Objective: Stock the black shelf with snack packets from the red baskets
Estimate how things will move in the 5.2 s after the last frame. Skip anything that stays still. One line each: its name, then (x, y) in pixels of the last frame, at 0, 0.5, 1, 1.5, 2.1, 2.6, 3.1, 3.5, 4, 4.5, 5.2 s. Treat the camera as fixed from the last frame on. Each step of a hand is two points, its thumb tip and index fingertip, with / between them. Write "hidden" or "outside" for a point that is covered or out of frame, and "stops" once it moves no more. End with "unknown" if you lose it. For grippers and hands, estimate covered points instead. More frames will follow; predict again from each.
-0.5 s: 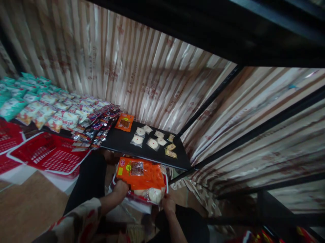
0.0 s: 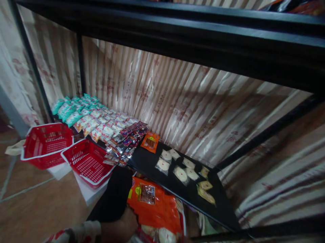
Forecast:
orange snack stick packet: (145, 194) (146, 194) (146, 194) (146, 194) (146, 194) (146, 194) (147, 193) (145, 198) (145, 205) (149, 215) (139, 200)
left hand: (130, 227)/(136, 223) (125, 154)/(129, 155) (112, 143)/(113, 139) (114, 144)/(117, 142) (117, 143)/(120, 139) (137, 173)/(145, 172) (143, 212)/(146, 195) (141, 225)/(145, 202) (144, 217)/(148, 212) (149, 198)/(148, 210) (139, 195)/(144, 198)

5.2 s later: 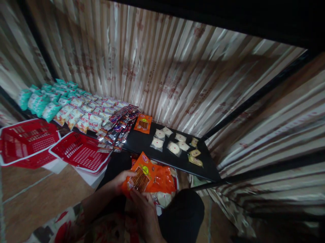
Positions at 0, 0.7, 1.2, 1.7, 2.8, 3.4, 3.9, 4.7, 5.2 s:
orange snack stick packet: (139, 177) (139, 163) (144, 145) (146, 132) (145, 125) stops
right hand: (136, 205)/(129, 192) (151, 162)/(152, 160) (151, 142)/(151, 140) (152, 131)/(153, 130) (150, 126)/(151, 127) (152, 124)/(152, 125) (153, 124)/(152, 125) stops

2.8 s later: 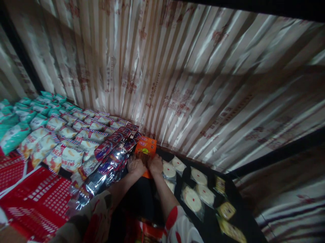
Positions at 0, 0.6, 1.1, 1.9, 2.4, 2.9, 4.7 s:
orange snack stick packet: (145, 233) (145, 233) (145, 233) (145, 233) (145, 233) (145, 233) outside
left hand: (142, 165)/(139, 156) (146, 168)/(140, 154) (146, 165)/(141, 151) (146, 164)/(141, 150) (146, 163)/(141, 150) (147, 166)/(147, 156) outside
right hand: (152, 157)/(154, 157) (154, 153)/(154, 153) (155, 152)/(155, 153) (156, 151)/(156, 150) (156, 151)/(156, 150) (155, 157)/(155, 154) outside

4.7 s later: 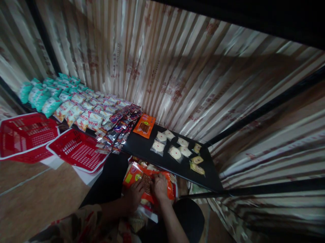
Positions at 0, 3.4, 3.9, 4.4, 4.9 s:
orange snack stick packet: (142, 181) (140, 153) (143, 142) (144, 137) (146, 129)
left hand: (143, 199)/(147, 188) (140, 146)/(138, 144) (140, 136)/(139, 134) unknown
right hand: (154, 181)/(153, 177) (147, 152)/(146, 152) (149, 141)/(150, 139) (149, 136)/(149, 134) (151, 130)/(151, 130)

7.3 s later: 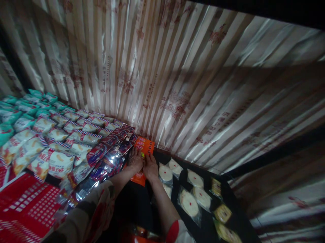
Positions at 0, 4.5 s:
orange snack stick packet: (141, 162) (142, 148)
left hand: (142, 158)/(140, 150) outside
right hand: (145, 160)/(146, 155) outside

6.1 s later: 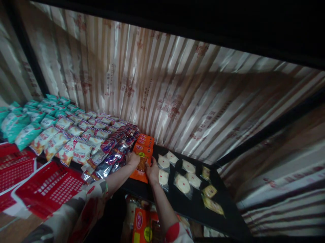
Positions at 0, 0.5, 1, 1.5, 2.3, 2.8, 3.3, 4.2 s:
left hand: (137, 157)/(137, 156) (138, 154)/(138, 153) (139, 154)/(138, 152) (147, 152)/(146, 146) (147, 155)/(145, 148) (146, 155)/(145, 148) (147, 154)/(145, 147) (149, 187)/(155, 182)
right hand: (148, 162)/(151, 156) (148, 158)/(150, 154) (148, 158)/(150, 154) (147, 158)/(149, 155) (147, 160)/(148, 156) (147, 161)/(148, 156) (149, 161)/(149, 157) (152, 192)/(147, 185)

